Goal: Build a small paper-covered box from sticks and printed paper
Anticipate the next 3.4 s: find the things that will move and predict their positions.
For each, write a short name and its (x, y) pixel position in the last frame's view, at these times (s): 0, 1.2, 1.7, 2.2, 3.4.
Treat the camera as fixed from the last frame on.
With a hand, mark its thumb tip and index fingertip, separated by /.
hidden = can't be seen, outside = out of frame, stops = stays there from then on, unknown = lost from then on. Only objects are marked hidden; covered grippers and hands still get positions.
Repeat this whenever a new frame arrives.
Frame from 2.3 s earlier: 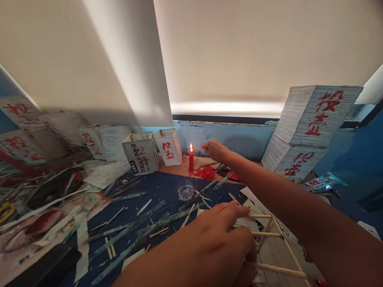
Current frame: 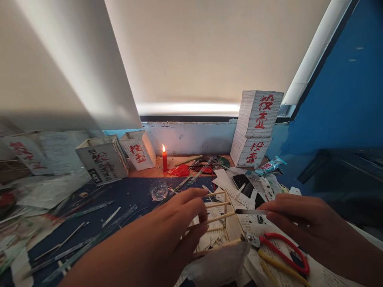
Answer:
translucent glue stick: (253, 212) (256, 185) (244, 199) (242, 202) (250, 206)
left hand: (202, 231)/(212, 220) (202, 234)/(211, 219) (205, 235)/(209, 222) (202, 231)/(211, 223) (199, 234)/(211, 209)
right hand: (269, 220)/(260, 222) (259, 192)/(251, 201) (239, 208)/(229, 207) (237, 210)/(229, 208) (241, 216)/(237, 213)

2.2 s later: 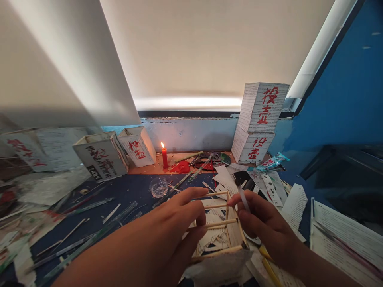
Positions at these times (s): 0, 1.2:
translucent glue stick: (244, 200) (252, 204)
left hand: (201, 232)/(211, 222) (198, 235)/(211, 208)
right hand: (238, 209)/(230, 206) (242, 215)/(239, 211)

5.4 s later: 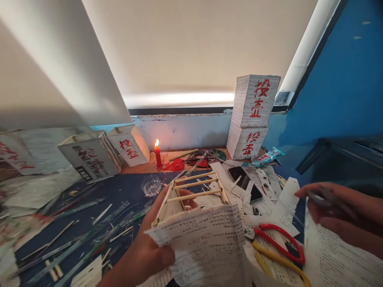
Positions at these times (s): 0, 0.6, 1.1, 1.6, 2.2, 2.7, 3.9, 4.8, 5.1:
paper-covered stick box frame: (197, 227) (200, 221) (201, 222) (204, 223) stops
small metal scissors: hidden (258, 202) (248, 209) (248, 209) (249, 212) (248, 214) (247, 219) (242, 223) (234, 227)
left hand: (172, 254)/(179, 186) (181, 263)/(179, 189) (186, 264)/(176, 187) (188, 264)/(174, 188) (189, 267)/(176, 189) (193, 267)/(182, 191) (197, 268)/(184, 193) (201, 273)/(184, 194) (201, 275)/(187, 198)

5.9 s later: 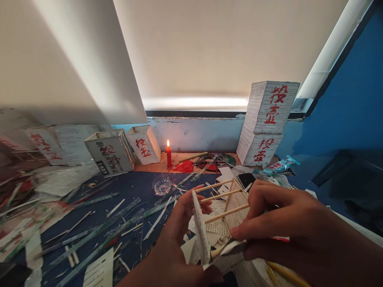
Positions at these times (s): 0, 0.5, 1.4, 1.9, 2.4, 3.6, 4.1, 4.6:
paper-covered stick box frame: (220, 230) (220, 231) (218, 229) (218, 229) (221, 231) (212, 219) (212, 222) (215, 222)
small metal scissors: (241, 244) (236, 254) (228, 254) (217, 265) (254, 174) (227, 202) (226, 194) (225, 189)
left hand: (217, 284)/(200, 198) (219, 286)/(199, 197) outside/(201, 199) (220, 283)/(201, 197) (200, 235)/(196, 189) (194, 201)/(189, 186) (199, 212)/(193, 193) (204, 217)/(198, 195)
right hand: (250, 255)/(232, 241) (244, 262)/(228, 251) (248, 263)/(225, 246) (235, 281)/(219, 264) (251, 185)/(240, 172) (232, 212)/(220, 183) (231, 206)/(220, 180) (232, 201)/(219, 181)

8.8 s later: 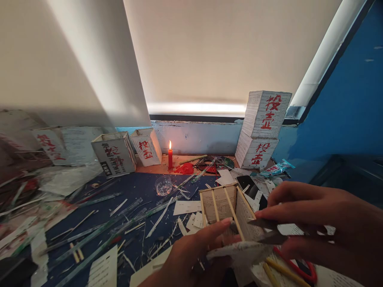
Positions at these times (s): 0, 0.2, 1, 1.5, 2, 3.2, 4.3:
paper-covered stick box frame: (232, 227) (231, 228) (228, 228) (228, 227) (229, 228) (231, 229) (218, 211)
small metal scissors: (271, 232) (263, 243) (254, 238) (255, 247) (250, 243) (266, 208) (264, 234)
left hand: (226, 263)/(229, 223) (228, 263)/(224, 214) (229, 267)/(226, 217) (228, 263)/(225, 216) (228, 267)/(225, 218) (224, 254)/(222, 212) (202, 185)/(192, 174)
right hand: (279, 252)/(256, 218) (271, 267)/(245, 242) (261, 262)/(246, 251) (262, 274)/(243, 256) (261, 268)/(253, 261) (265, 215)/(252, 195) (267, 245)/(256, 227)

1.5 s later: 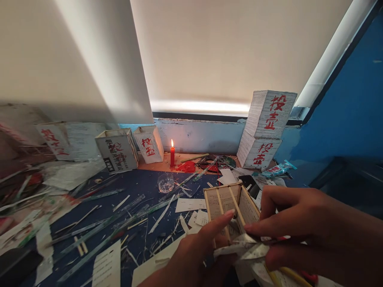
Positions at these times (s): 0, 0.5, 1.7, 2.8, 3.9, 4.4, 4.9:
paper-covered stick box frame: (233, 225) (234, 226) (235, 227) (222, 210) (220, 210) (221, 210) (222, 213)
small metal scissors: (260, 246) (255, 241) (272, 208) (266, 233) (265, 231) (264, 229) (267, 231)
left hand: (233, 260)/(231, 215) (233, 264)/(230, 217) (228, 251)/(228, 210) (206, 183)/(196, 172) (204, 185)/(193, 175) stops
right hand: (268, 272)/(249, 254) (266, 266)/(258, 259) (271, 215)/(257, 195) (269, 244)/(257, 226) (265, 239)/(255, 230) stops

